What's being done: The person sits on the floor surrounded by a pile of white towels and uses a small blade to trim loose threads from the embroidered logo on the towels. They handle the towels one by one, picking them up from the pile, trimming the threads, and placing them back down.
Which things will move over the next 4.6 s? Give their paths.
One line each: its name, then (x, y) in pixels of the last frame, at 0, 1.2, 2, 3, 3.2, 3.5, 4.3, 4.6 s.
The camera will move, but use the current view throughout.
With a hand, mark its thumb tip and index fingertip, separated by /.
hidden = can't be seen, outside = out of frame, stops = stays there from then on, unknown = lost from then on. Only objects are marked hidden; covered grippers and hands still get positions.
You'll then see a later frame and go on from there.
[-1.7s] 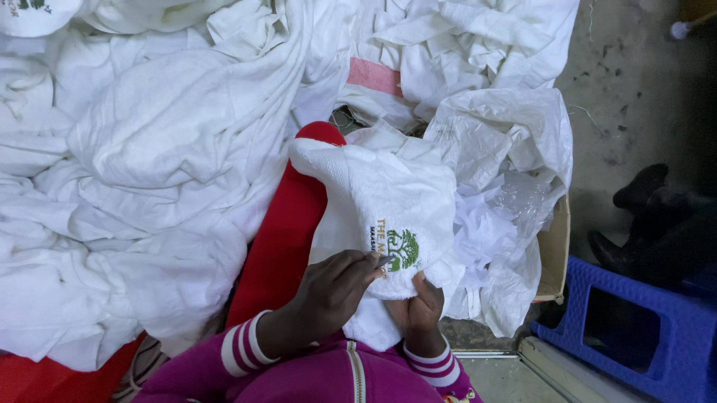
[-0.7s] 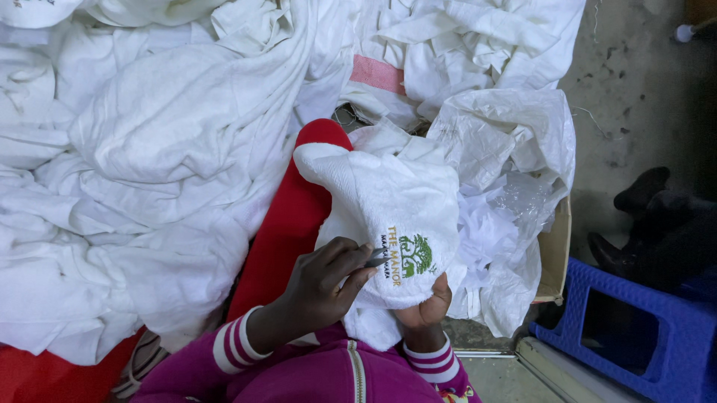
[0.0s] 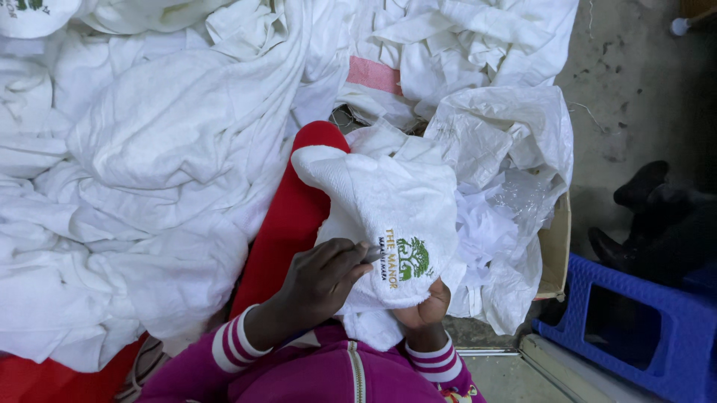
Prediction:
small metal thread snips: (372, 254) (384, 270) (385, 267) (377, 267) (373, 266) (378, 267) stops
left hand: (372, 271)/(368, 253) (381, 280)/(387, 256) (383, 285)/(388, 261) (372, 282)/(381, 263) (372, 280)/(378, 253) (371, 281)/(381, 256) stops
right hand: (437, 283)/(412, 251) (433, 284)/(415, 249) (423, 291)/(417, 265) (414, 302)/(418, 296) (425, 296)/(416, 255) (428, 301)/(418, 254) (432, 301)/(415, 255) (426, 304)/(414, 254)

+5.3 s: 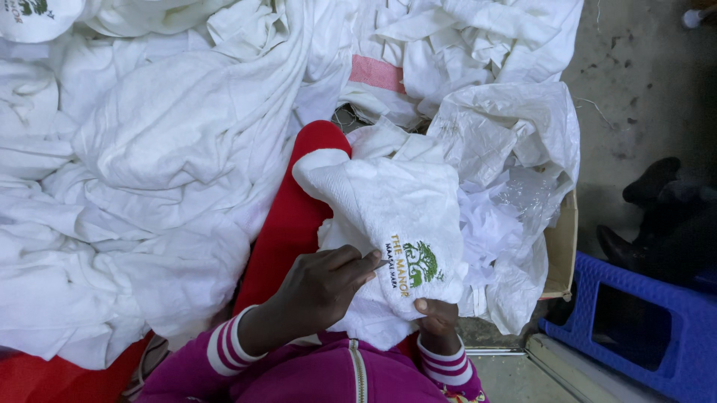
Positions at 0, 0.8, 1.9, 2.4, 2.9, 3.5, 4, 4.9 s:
small metal thread snips: (376, 265) (376, 259) hidden (183, 206) (415, 319) (19, 301) (114, 247) (234, 179)
white towel with embroidered logo: (395, 236) (392, 235) (387, 239) (375, 334) stops
white towel with embroidered logo: hidden hidden hidden hidden (304, 240) (459, 192) (383, 210) (365, 201)
white towel with embroidered logo: hidden hidden hidden (213, 239) (276, 166) (192, 255) (141, 210) (141, 210)
left hand: (372, 279)/(378, 262) (372, 275)/(378, 256) (333, 212)/(340, 203) (206, 213)/(218, 220) (421, 349)/(441, 339) (120, 279)/(130, 256) (293, 246)/(302, 209) (227, 198)/(239, 174)
right hand: (421, 301)/(420, 255) (419, 303)/(419, 257) (404, 318)/(395, 311) (439, 290)/(414, 301) (429, 217)/(350, 208) (412, 238)/(426, 214) (309, 295)/(309, 268) (447, 263)/(444, 223)

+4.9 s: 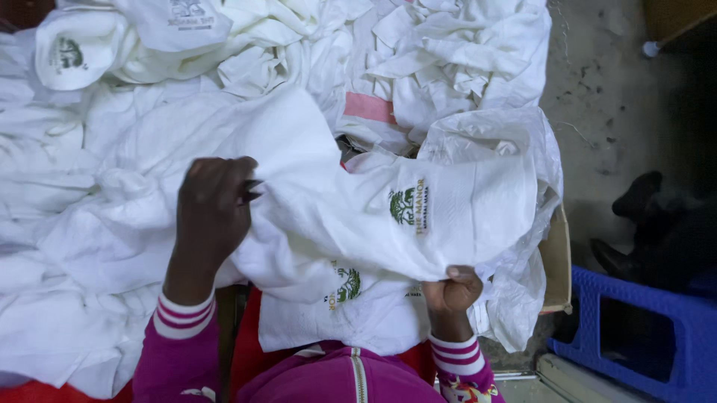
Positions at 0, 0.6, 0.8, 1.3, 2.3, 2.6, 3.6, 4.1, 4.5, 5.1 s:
small metal thread snips: (251, 189) (357, 253) (389, 272) (387, 274) (385, 279) (388, 280) (386, 284) (384, 289) (380, 279) (385, 285)
white towel with embroidered logo: (364, 213) (360, 235) (351, 236) stops
left hand: (246, 204)/(255, 185) (378, 277)/(385, 261) (391, 294)/(393, 249) (382, 287)/(392, 288) (373, 294)/(385, 275) (376, 296)/(388, 277) (374, 295)/(386, 277) (375, 296)/(391, 280) (371, 289)/(383, 270) (377, 292)/(391, 279)
right hand: (444, 272)/(439, 236) (459, 286)/(443, 253) (429, 269)/(409, 244) (435, 280)/(415, 257) (423, 272)/(428, 236) (421, 274)/(423, 237) (422, 275)/(421, 238) (429, 274)/(413, 242) (422, 273)/(408, 240) (424, 264)/(413, 235)

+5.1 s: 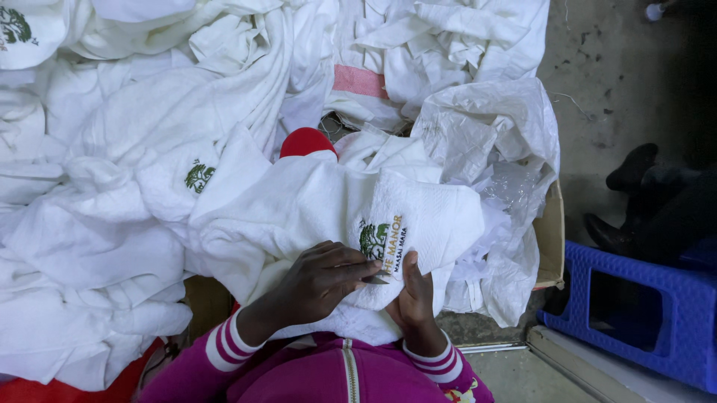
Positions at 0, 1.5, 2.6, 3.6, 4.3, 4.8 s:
small metal thread snips: (375, 279) (376, 262) (381, 268) (367, 259) (365, 258) (368, 265)
left hand: (367, 286)/(381, 273) (369, 274)/(378, 246) (374, 279)/(387, 257) (361, 268)/(370, 248) (362, 275)/(359, 247) (370, 284)/(359, 257)
right hand: (416, 253)/(404, 222) (408, 264)/(380, 241) (411, 263)/(379, 245) (416, 263)/(384, 241) (432, 272)/(391, 246) (430, 281)/(384, 257)

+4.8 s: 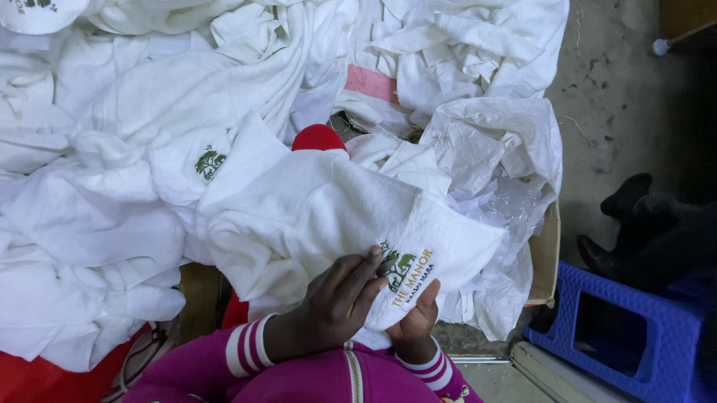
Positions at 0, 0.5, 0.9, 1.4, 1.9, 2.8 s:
left hand: (383, 285)/(377, 257) (382, 284)/(376, 255) (383, 290)/(384, 266) (375, 279)/(372, 256) (374, 278)/(373, 255) (328, 247)/(322, 211)
right hand: (437, 288)/(393, 260) (437, 291)/(393, 263) (434, 295)/(391, 269) (445, 290)/(403, 260) (449, 290)/(407, 254) (448, 277)/(419, 239)

